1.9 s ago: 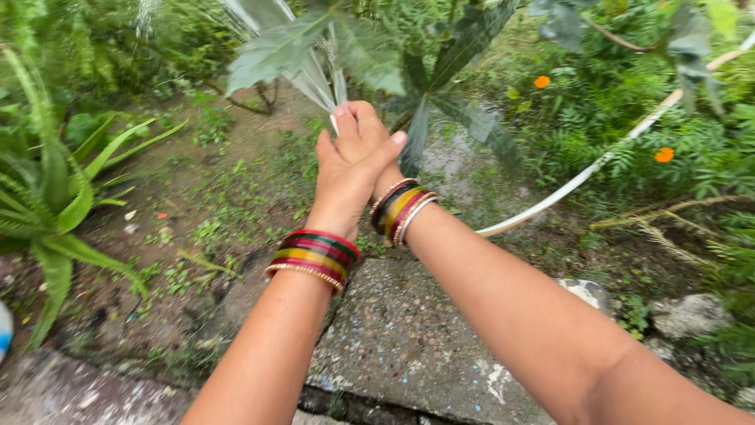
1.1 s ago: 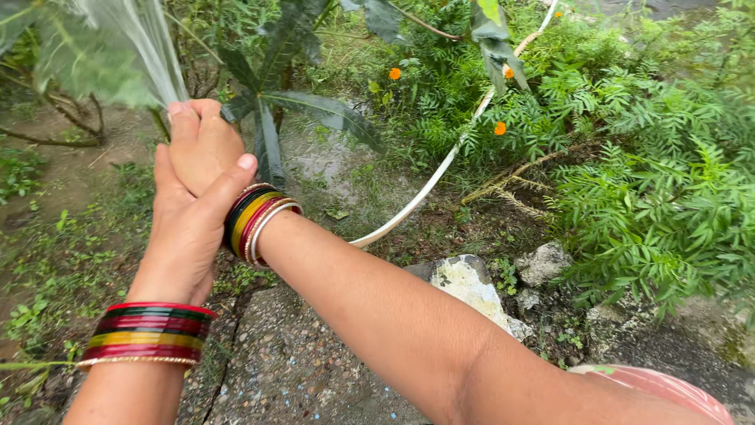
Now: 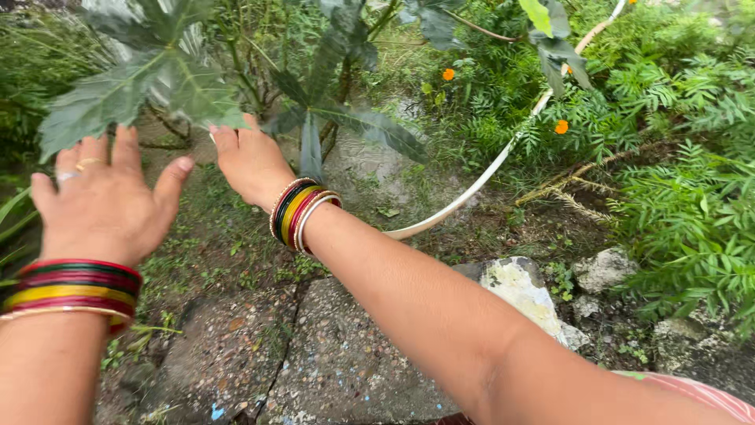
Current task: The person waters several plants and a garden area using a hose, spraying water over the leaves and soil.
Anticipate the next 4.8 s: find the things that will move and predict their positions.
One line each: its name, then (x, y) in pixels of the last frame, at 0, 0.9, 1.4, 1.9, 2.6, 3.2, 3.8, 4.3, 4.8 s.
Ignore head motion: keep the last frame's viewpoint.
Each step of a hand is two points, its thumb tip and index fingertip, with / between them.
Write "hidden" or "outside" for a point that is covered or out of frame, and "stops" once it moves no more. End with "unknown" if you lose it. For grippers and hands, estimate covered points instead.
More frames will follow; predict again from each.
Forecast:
white garden hose: (466, 196) (450, 216) (424, 234) (413, 242) (419, 236) (422, 236) (424, 234) (420, 233) (417, 233)
left hand: (184, 165)/(123, 130) (144, 237)/(80, 210) (89, 301)/(11, 281) (61, 313)/outside (60, 317)/outside (61, 319)/outside (64, 319)/outside (60, 321)/outside (64, 318)/outside
right hand: (216, 126)/(226, 138) (224, 171)/(228, 175) (171, 204)/(179, 208) (175, 209)/(183, 212) (191, 194)/(197, 201) (194, 194)/(199, 198) (197, 191)/(202, 197) (186, 193)/(194, 199) (185, 197)/(193, 202)

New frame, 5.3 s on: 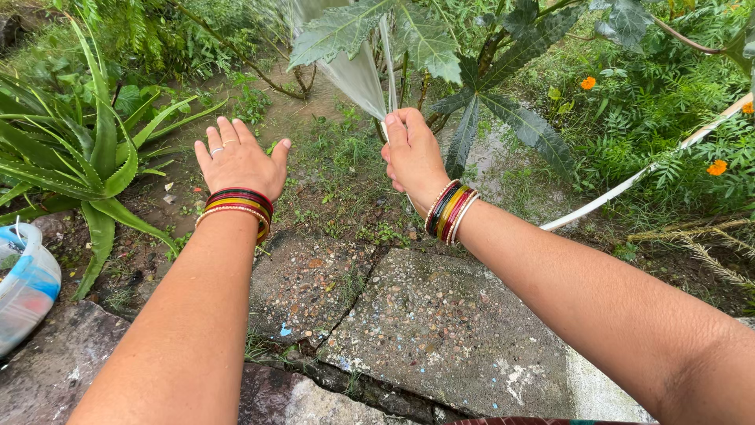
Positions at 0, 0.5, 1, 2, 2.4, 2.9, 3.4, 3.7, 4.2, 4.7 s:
white garden hose: (592, 207) (597, 207) (587, 207) (600, 207) (580, 210) (578, 210) (579, 201) (547, 205) (585, 189) (578, 200)
left hand: (285, 144)/(232, 119) (292, 145)/(233, 124) (281, 151)/(223, 132) (284, 154)/(237, 134) (277, 162)/(230, 142) (267, 171)/(222, 151) (279, 168)/(232, 146) (277, 172)/(230, 150) (287, 168)/(243, 146) (283, 171)/(238, 149)
right hand: (389, 119)/(385, 127) (393, 119)/(388, 126) (374, 126)/(368, 134) (379, 130)/(375, 135) (342, 139)/(344, 142) (354, 113)/(354, 120) (357, 99)/(354, 103) (316, 135)/(321, 136) (397, 57)/(391, 65) (360, 89)/(360, 94)

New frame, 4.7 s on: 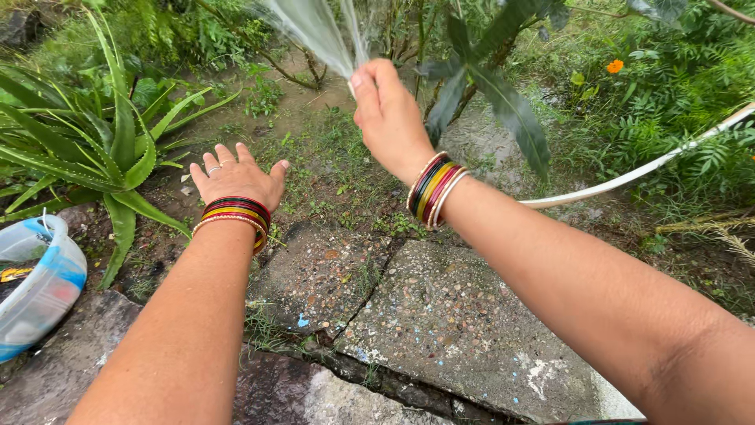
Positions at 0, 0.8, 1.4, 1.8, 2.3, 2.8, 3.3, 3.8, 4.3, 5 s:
white garden hose: (590, 191) (601, 187) (603, 182) (577, 193) (613, 185) (598, 193) (596, 193) (532, 189) (499, 195) (498, 200)
left hand: (282, 163)/(236, 141) (275, 159)/(227, 135) (279, 162)/(234, 139) (279, 163)/(235, 141) (282, 168)/(239, 146) (281, 167)/(238, 146) (276, 170)/(232, 149) (258, 196)/(214, 178) (234, 220)/(189, 207) (227, 224)/(184, 214)
right hand: (357, 76)/(358, 81) (371, 83)/(374, 82) (395, 85)/(397, 77) (345, 108)/(349, 107) (439, 59)/(437, 65) (376, 89)/(378, 92) (369, 89)/(370, 96) (281, 137)/(283, 138) (277, 151)/(283, 155) (289, 149)/(291, 151)

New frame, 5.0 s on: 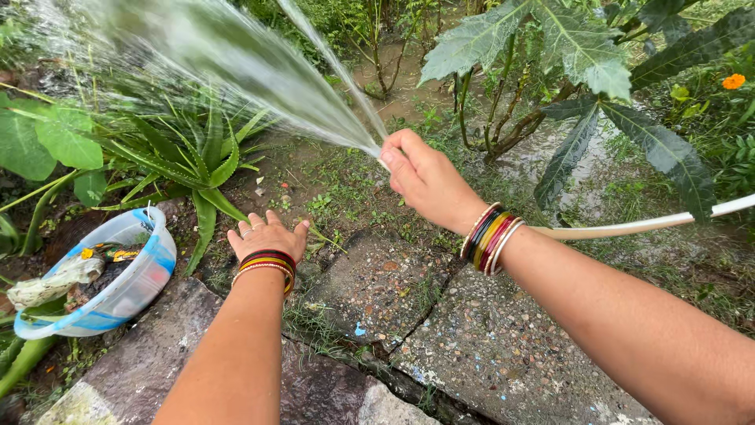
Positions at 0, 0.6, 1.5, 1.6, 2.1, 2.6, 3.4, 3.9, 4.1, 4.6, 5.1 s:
white garden hose: (608, 230) (641, 253) (638, 236) (631, 239) (631, 234) (633, 235) (664, 233) (683, 232) (686, 235) (703, 231) (746, 237)
left hand: (305, 223)/(266, 210) (309, 222)/(272, 206) (305, 223)/(268, 209) (304, 224)/(267, 209) (305, 223)/(267, 208) (308, 216)/(267, 201) (300, 213)/(259, 201) (289, 230)/(249, 217) (291, 229)/(252, 215) (340, 205)/(298, 200) (377, 192)/(336, 182)
right hand: (385, 159)/(384, 162) (388, 172)/(392, 176) (396, 138)/(396, 140) (401, 131)/(400, 132) (386, 151)/(384, 153) (385, 157)/(385, 158) (392, 147)/(392, 146) (403, 127)/(402, 129) (405, 131)/(404, 132) (419, 129)/(420, 128) (446, 123)/(447, 120)

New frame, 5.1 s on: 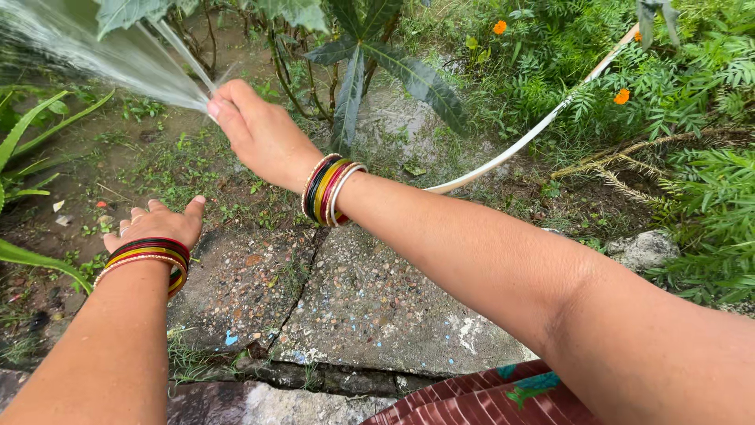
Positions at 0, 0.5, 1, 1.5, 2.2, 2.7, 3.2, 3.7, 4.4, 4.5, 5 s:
white garden hose: (501, 157) (496, 150) (536, 110) (490, 147) (388, 169) (358, 169) (355, 184) (389, 189) (451, 175) (460, 167) (443, 163)
left hand: (199, 198)/(148, 199) (190, 201)/(140, 205) (188, 199)/(143, 205) (186, 202)/(140, 206) (176, 225)/(130, 234) (169, 227)/(123, 235) (166, 223)/(120, 230) (144, 226)/(95, 239) (131, 220)/(78, 231) (129, 215)/(75, 227) (100, 223)/(42, 240)
right hand: (217, 108)/(223, 104) (230, 92)/(234, 91) outside (230, 94)/(233, 95) (139, 160)/(147, 161) (113, 175)/(126, 177) (116, 189)/(131, 192) (148, 181)/(161, 182) (186, 139)/(196, 142) (190, 125)/(199, 128) (129, 173)/(135, 165)

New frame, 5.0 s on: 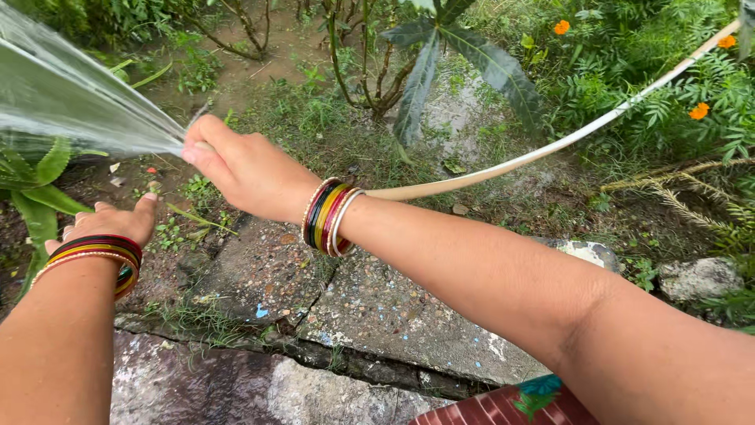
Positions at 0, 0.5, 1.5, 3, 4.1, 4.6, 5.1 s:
white garden hose: (501, 169) (544, 161) (558, 162) (544, 163) (637, 118) (636, 133) (668, 147)
left hand: (151, 194)/(98, 204) (169, 191)/(117, 202) (175, 195)/(127, 205) (181, 188)/(132, 198) outside outside outside/(488, 52)
right hand: (190, 150)/(195, 143) (247, 90)/(254, 89) (257, 91)/(260, 87) (228, 142)/(234, 130) outside outside outside/(481, 6)

